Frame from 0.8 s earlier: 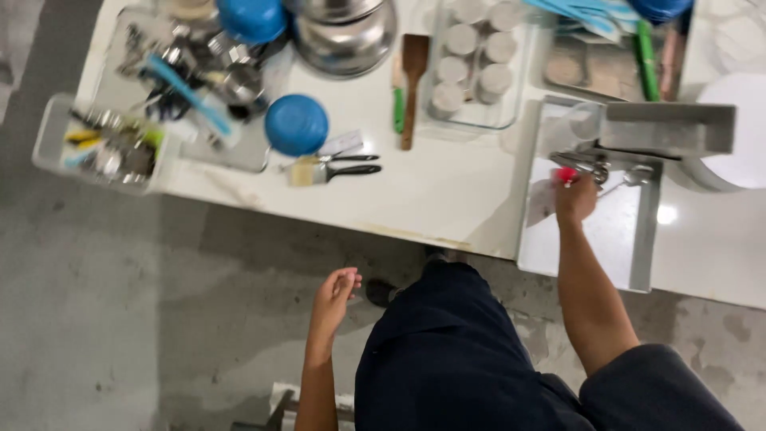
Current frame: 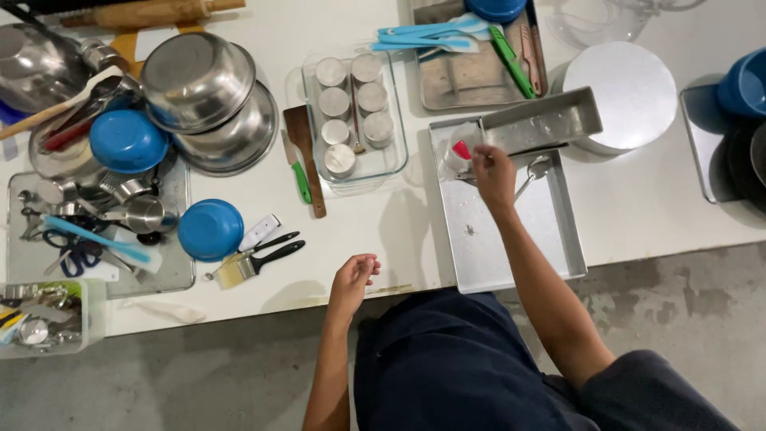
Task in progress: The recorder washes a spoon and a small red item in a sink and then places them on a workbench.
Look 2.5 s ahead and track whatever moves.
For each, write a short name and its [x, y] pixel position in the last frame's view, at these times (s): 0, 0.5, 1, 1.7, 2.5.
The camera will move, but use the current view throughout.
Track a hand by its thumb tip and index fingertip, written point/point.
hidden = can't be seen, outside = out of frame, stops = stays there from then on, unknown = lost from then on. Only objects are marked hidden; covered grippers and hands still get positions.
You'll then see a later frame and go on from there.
small red item: [461, 150] [343, 142] hidden hidden hidden
left hand: [371, 260]/[376, 258] [267, 391]/[268, 378] outside outside outside
right hand: [473, 158]/[475, 151] [254, 289]/[248, 290] outside outside outside

